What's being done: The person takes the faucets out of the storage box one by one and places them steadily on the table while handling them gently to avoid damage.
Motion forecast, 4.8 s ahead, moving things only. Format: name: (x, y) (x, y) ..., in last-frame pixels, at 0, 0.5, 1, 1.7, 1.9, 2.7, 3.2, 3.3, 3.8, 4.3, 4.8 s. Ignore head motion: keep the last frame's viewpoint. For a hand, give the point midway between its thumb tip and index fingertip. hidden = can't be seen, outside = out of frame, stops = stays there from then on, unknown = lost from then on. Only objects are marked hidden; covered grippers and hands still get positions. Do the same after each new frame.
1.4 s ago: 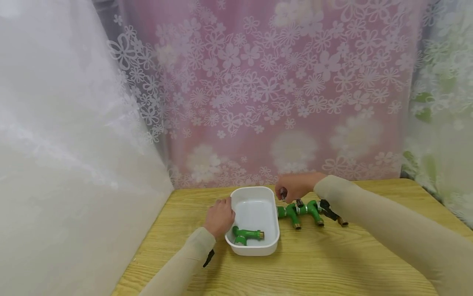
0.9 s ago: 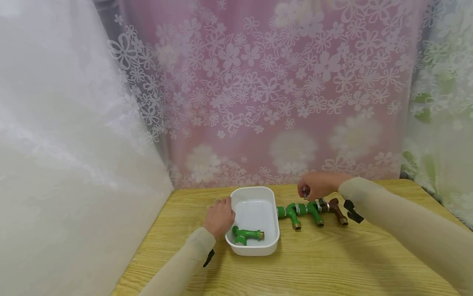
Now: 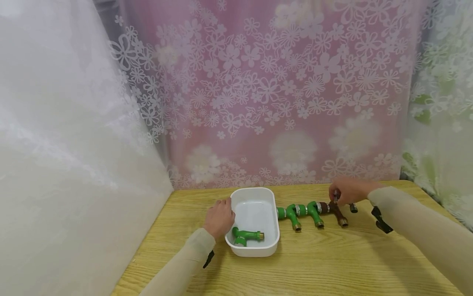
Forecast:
silver metal faucet: (344, 200) (355, 205) (358, 211) (360, 212) (360, 212) (358, 213) stops
right hand: (338, 203) (348, 208) (351, 212) (352, 210) (353, 211) (351, 210) (347, 207) (343, 206) (313, 209) (287, 215) (270, 221)

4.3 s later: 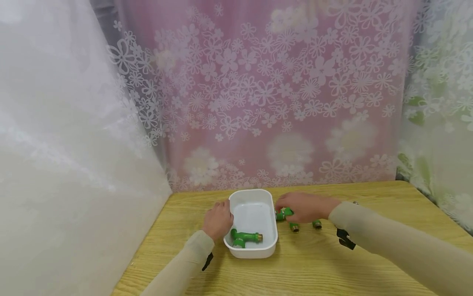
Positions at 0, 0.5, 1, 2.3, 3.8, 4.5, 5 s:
green faucet with brass tip: (245, 238) (245, 238) (245, 238) (245, 238) (253, 229) (270, 214) (295, 204)
right hand: (285, 216) (268, 222) (255, 228) (245, 241) (254, 231) (272, 216) (296, 205)

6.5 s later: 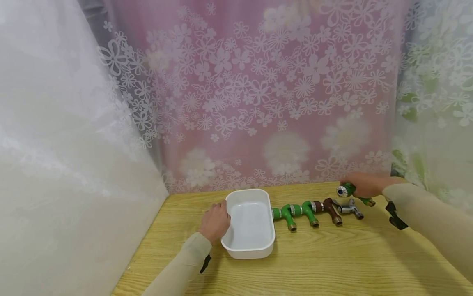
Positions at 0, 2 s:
green faucet with brass tip: (354, 192) (374, 202)
right hand: (349, 191) (373, 198)

